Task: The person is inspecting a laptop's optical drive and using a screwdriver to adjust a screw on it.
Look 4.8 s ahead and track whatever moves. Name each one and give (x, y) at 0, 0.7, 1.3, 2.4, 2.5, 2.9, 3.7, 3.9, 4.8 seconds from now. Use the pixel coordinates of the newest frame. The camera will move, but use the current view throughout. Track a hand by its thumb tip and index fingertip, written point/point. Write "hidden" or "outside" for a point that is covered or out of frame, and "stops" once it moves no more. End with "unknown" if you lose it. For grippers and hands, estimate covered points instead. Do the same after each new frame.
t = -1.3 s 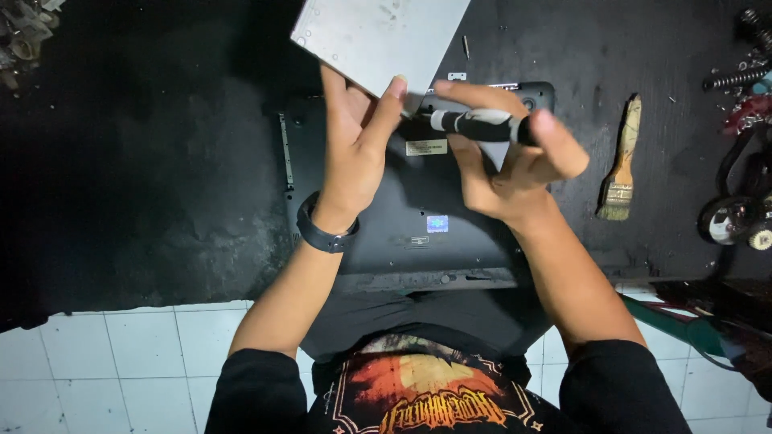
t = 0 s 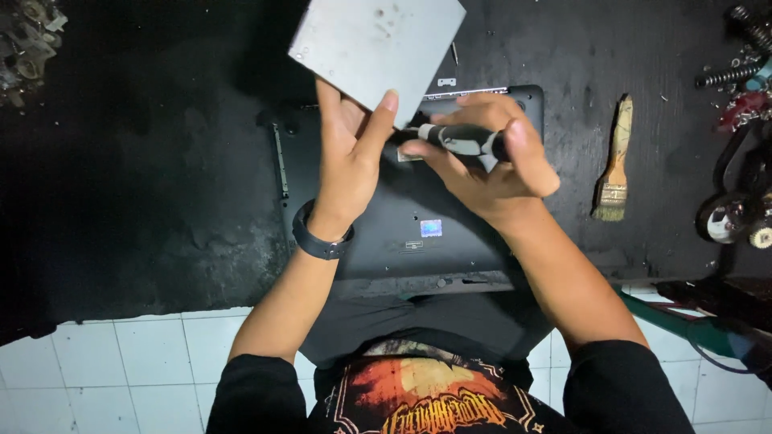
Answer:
silver laptop optical drive: (379, 42) (376, 42) (371, 39) (378, 41) (378, 44) (403, 82) (444, 132) (455, 141) (438, 134)
black and silver screwdriver: (461, 140) (457, 146) (448, 151) (471, 138) (494, 124) (605, 38) (572, 92) (569, 101) (574, 120)
left hand: (392, 99)/(342, 37) (390, 99)/(340, 39) (387, 97)/(337, 34) (388, 94)/(344, 34) (382, 92)/(342, 34) (373, 93)/(366, 63) (425, 140)/(425, 131) (438, 145)/(437, 132) (421, 140)/(421, 120)
right hand: (412, 149)/(508, 141) (411, 151)/(514, 152) (413, 146)/(503, 156) (428, 138)/(521, 135) (456, 122)/(555, 100) (579, 78)/(548, 27) (498, 164)/(480, 101) (499, 153)/(474, 119) (507, 149)/(487, 111)

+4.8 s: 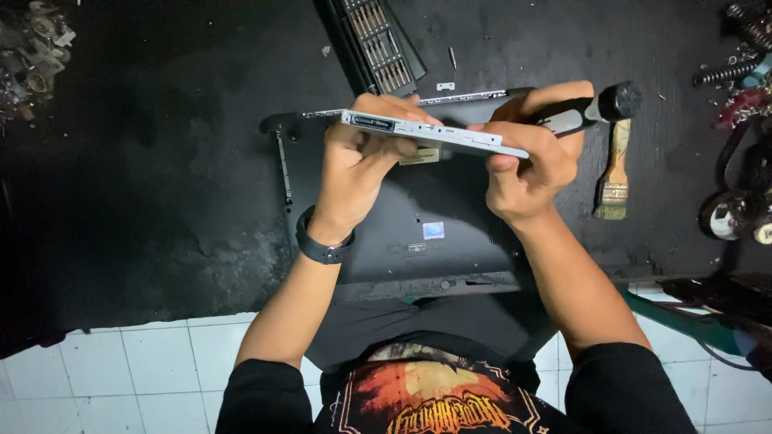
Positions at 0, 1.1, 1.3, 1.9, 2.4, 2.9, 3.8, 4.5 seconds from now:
silver laptop optical drive: (434, 135) (254, 47) (281, 45) (409, 96) (400, 86) (378, 103) (466, 123) (453, 140)
black and silver screwdriver: (567, 118) (570, 36) (472, 53) (455, 25) (570, 9) (566, 16) (580, 9) (530, 83)
small metal mounting bracket: (445, 86) (445, 86) (445, 86) (468, 49) (490, 13) (480, 23) (550, 13) hidden
left hand: (418, 141)/(417, 122) (280, 85)/(196, 71) (322, 84)/(255, 66) (385, 121)/(368, 102) (343, 107)/(326, 75) (320, 84)/(353, 51) (454, 150)/(428, 106) (448, 147)/(444, 120)
right hand: (502, 148)/(483, 112) (529, 31)/(527, 37) (443, 85)/(450, 75) (453, 79)/(452, 54) (507, 19)/(510, 24) (497, 26)/(501, 30) (547, 31)/(550, 40) (478, 121)/(487, 108)

